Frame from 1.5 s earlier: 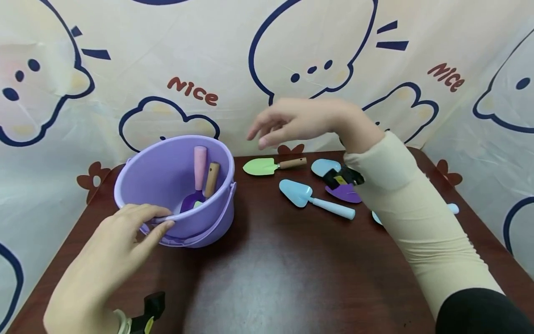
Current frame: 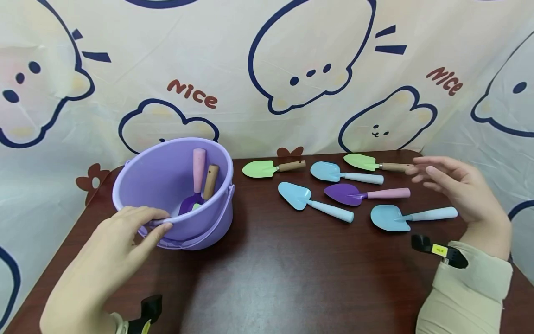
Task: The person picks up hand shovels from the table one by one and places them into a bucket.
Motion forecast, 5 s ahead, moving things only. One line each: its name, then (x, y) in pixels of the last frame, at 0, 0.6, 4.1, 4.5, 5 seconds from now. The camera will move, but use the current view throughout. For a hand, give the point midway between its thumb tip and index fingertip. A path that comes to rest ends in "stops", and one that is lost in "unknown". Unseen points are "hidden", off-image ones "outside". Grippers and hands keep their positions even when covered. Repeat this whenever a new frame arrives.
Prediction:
right hand: (412, 168) (433, 174) unknown

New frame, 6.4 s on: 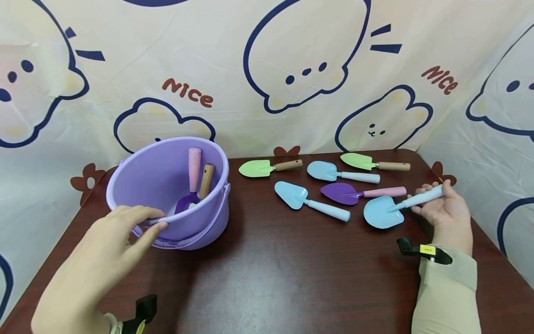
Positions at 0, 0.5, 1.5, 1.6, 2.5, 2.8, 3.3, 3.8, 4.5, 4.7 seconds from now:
light blue shovel with wide rounded blade: (400, 206) (400, 202) (392, 196) (390, 196) (366, 194) (360, 194) (355, 192) (342, 185) (316, 178) (310, 178)
right hand: (434, 180) (439, 175) (428, 167) (426, 166) (396, 158) (388, 157) (384, 151) (370, 142) (339, 131) (330, 130)

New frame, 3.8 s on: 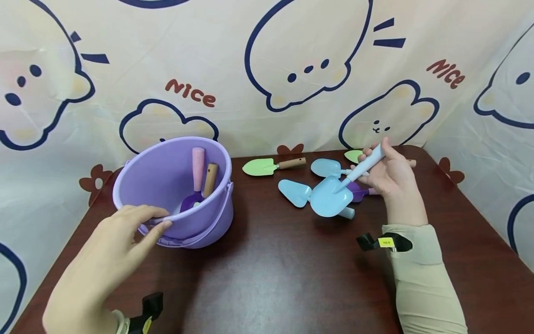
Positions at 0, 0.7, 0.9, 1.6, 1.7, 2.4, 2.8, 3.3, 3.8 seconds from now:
light blue shovel with wide rounded blade: (345, 183) (319, 176) (312, 176) (286, 168) (282, 166) (261, 159) (241, 147) (209, 138) (188, 136)
right hand: (374, 139) (341, 128) (333, 128) (306, 114) (300, 112) (275, 96) (249, 79) (202, 67) (168, 68)

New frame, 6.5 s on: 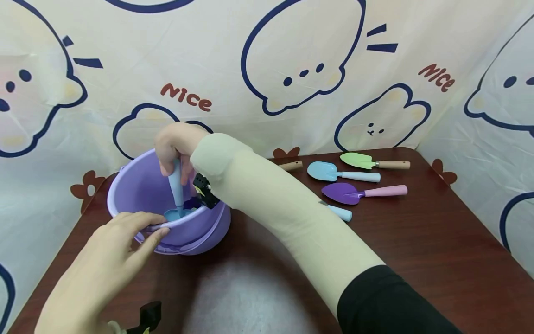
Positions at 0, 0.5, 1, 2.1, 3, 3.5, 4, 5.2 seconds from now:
light blue shovel with wide rounded blade: (179, 202) (182, 204) (195, 201) stops
right hand: (161, 173) (164, 173) (161, 162) (242, 119) (386, 133) (420, 148) unknown

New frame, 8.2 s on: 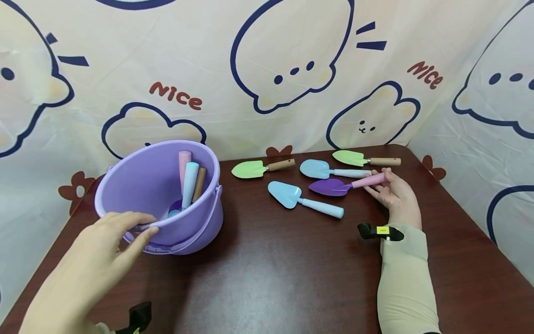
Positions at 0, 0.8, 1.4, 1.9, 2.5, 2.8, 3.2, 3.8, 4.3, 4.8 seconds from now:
purple shovel with pink handle: (348, 186) (350, 181) (352, 176) (352, 167) (355, 159) (352, 154) (337, 157) (315, 162) (296, 171) (276, 168)
right hand: (380, 167) (383, 158) (386, 153) (392, 150) (398, 145) (398, 141) (383, 136) (356, 130) (333, 129) (310, 114)

